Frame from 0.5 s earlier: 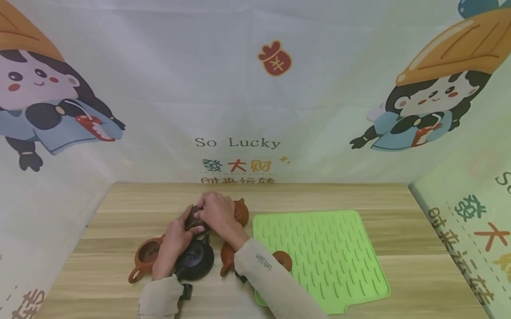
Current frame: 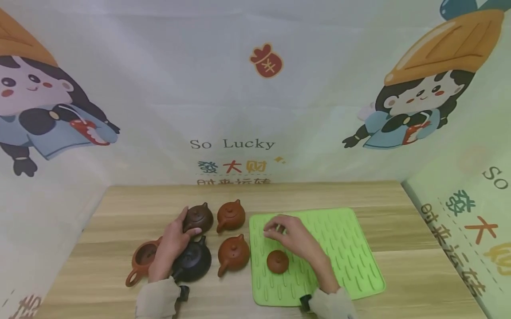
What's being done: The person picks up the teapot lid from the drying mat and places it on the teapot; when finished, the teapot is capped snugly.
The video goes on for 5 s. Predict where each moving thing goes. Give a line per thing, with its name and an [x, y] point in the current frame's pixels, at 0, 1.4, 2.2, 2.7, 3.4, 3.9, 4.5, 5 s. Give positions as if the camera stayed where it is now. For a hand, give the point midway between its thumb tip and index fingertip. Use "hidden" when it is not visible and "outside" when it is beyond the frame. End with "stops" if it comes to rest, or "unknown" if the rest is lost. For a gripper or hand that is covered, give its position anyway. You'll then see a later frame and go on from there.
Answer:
red-brown clay teapot lid: [277, 261] [277, 262] [277, 262] [277, 262] [270, 264] [261, 264] [248, 262] [225, 254]
left hand: [194, 211] [136, 253] [142, 252] [146, 249] stops
right hand: [256, 227] [267, 253] unknown

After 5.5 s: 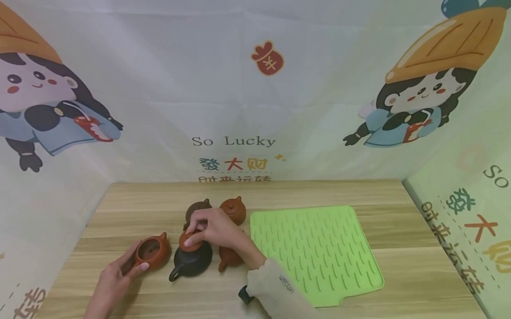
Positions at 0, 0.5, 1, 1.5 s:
red-brown clay teapot lid: [190, 241] [178, 240] [152, 246] [150, 247]
right hand: [186, 235] [173, 233] [150, 237] [144, 238]

